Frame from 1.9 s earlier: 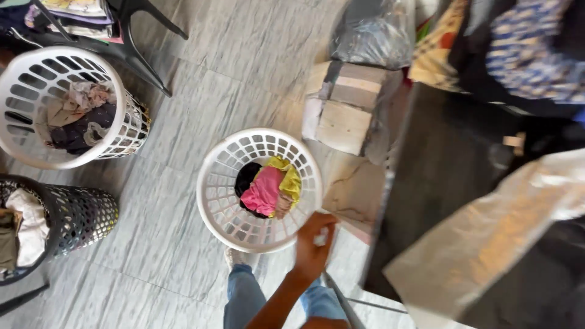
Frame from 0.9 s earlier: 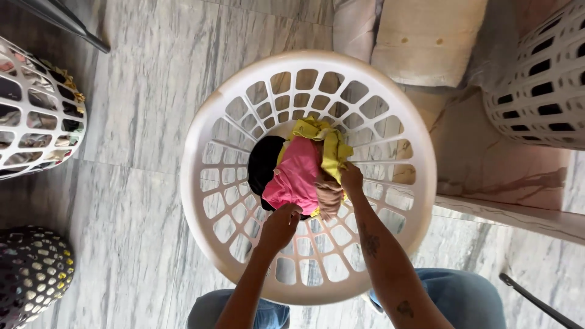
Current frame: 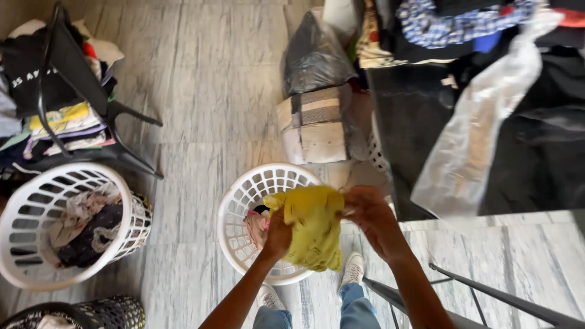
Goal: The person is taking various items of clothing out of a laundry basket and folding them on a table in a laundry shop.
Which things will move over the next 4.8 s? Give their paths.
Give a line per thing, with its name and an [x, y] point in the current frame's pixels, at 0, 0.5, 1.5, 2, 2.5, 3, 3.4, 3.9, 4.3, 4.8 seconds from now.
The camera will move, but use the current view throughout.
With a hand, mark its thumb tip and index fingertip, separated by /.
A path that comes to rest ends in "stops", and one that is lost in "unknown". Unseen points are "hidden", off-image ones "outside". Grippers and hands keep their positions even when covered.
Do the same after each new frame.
yellow banana-print shorts: [313, 225] [287, 219] [313, 211] [330, 204] [349, 208] [494, 195] [547, 80] outside outside outside
left hand: [305, 222]/[304, 202] [255, 204]/[227, 180] [214, 230]/[205, 210] [315, 183]/[294, 151] [374, 219]/[378, 198] [466, 139]/[498, 139] [542, 15]/[506, 1] outside outside outside
right hand: [350, 211]/[350, 192] [323, 226]/[319, 206] [395, 197]/[387, 175] [349, 168]/[362, 160] [385, 212]/[389, 203] [458, 226]/[447, 204] outside outside outside outside

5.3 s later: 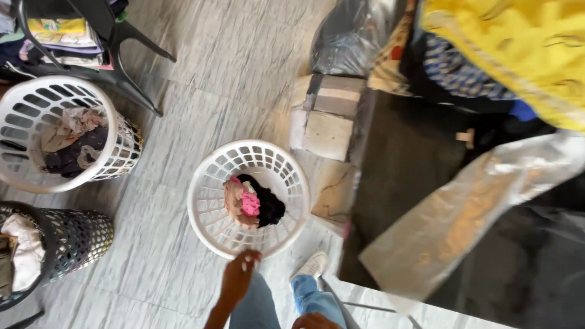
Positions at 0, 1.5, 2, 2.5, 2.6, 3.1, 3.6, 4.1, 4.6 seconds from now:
tan T-shirt with yellow print: [233, 203] [233, 203] [233, 212] [239, 239] [241, 238] [216, 279] [214, 300] [225, 292] [138, 286]
clear plastic bag: [462, 219] [462, 219] [462, 219] [462, 219] [462, 219] [462, 219] [462, 219] [462, 219] [354, 190]
left hand: [251, 256]/[260, 255] [225, 203]/[226, 203] [226, 192]/[229, 192] [225, 286]/[225, 279] [210, 280]/[207, 260] [178, 263]/[199, 245] [190, 299]/[217, 285] [211, 266]/[229, 251] [107, 284]/[125, 261]
right hand: [297, 321]/[293, 319] [251, 238]/[251, 237] [246, 221]/[245, 221] [249, 228]/[243, 228] [249, 238]/[243, 234] [237, 287]/[254, 269] [229, 306]/[228, 309] [445, 231]/[513, 261] [266, 265]/[266, 251]

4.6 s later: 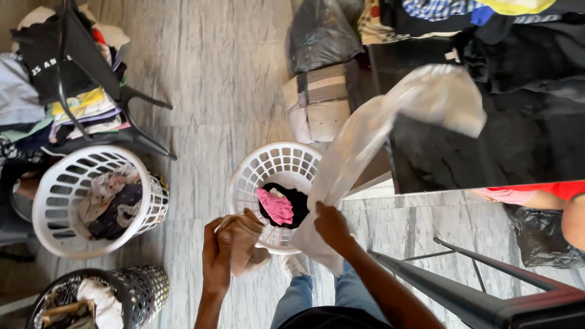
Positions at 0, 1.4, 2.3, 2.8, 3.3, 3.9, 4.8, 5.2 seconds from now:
tan T-shirt with yellow print: [242, 241] [339, 219] [382, 261] [520, 263] [490, 98] [473, 123] [501, 103] [514, 125]
clear plastic bag: [370, 133] [322, 177] stops
left hand: [227, 234]/[229, 220] [306, 250]/[303, 226] [396, 240]/[393, 236] [387, 205]/[379, 207] outside [443, 69]/[439, 43] [426, 192]/[414, 169] [385, 198]/[412, 187]
right hand: [324, 216]/[319, 207] [392, 227]/[378, 215] [428, 269]/[429, 260] outside outside [556, 90]/[567, 74] outside outside

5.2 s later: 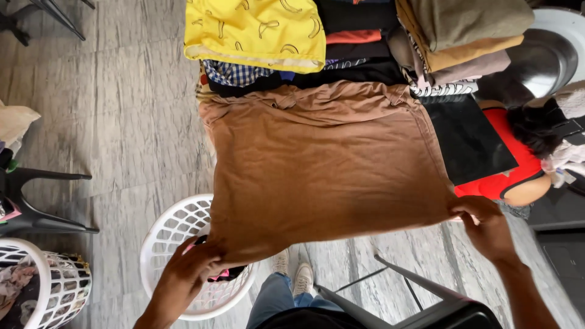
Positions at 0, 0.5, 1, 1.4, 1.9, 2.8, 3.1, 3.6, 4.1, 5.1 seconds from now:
tan T-shirt with yellow print: [324, 169] [321, 146] [313, 145] [320, 149] [322, 150] [318, 154] [317, 150] [314, 168] [319, 172] [323, 168]
left hand: [205, 270]/[221, 257] [206, 139]/[201, 134] [186, 178]/[188, 192] [197, 161]/[197, 156] [217, 127]/[217, 124] [255, 129]/[260, 104] [232, 103]/[233, 87] [234, 205]/[237, 204] [244, 158]/[242, 145] [241, 154]/[236, 154]
right hand: [461, 213]/[451, 211] [435, 137]/[443, 127] [438, 136]/[444, 148] [397, 132]/[396, 123] [267, 138]/[265, 131] [382, 104]/[387, 93] [408, 100]/[411, 95] [449, 160]/[443, 146] [449, 127]/[453, 123] [433, 119]/[443, 119]

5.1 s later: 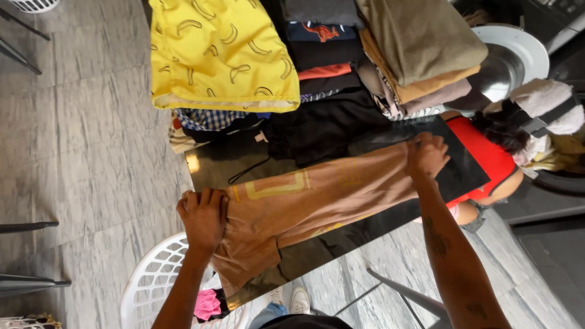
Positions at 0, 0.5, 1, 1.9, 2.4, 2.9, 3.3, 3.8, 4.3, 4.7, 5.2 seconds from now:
tan T-shirt with yellow print: [311, 199] [301, 202] [317, 194] [314, 196] [319, 194] [312, 194] [312, 197] [297, 192] [300, 203] [307, 206] [338, 225]
left hand: [226, 198]/[221, 198] [328, 201]/[321, 177] [334, 191]/[331, 170] [210, 230]/[219, 226] [239, 235]/[234, 238] [273, 214]/[263, 191] [295, 206]/[294, 185] [248, 177]/[288, 173] [255, 200]/[238, 179] [295, 249]/[288, 212] [290, 212]/[284, 223]

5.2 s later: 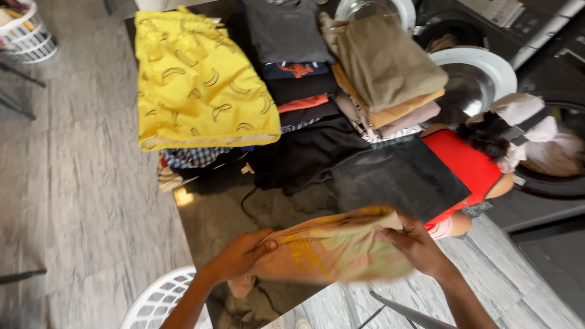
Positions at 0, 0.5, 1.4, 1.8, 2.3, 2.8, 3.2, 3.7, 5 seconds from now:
tan T-shirt with yellow print: [324, 251] [371, 138] [373, 52] stops
left hand: [276, 242]/[271, 253] [291, 191]/[303, 197] [286, 243]/[293, 250] outside outside outside outside outside outside
right hand: [380, 228]/[368, 213] [433, 89]/[418, 80] [449, 73]/[477, 69] outside outside outside outside outside outside

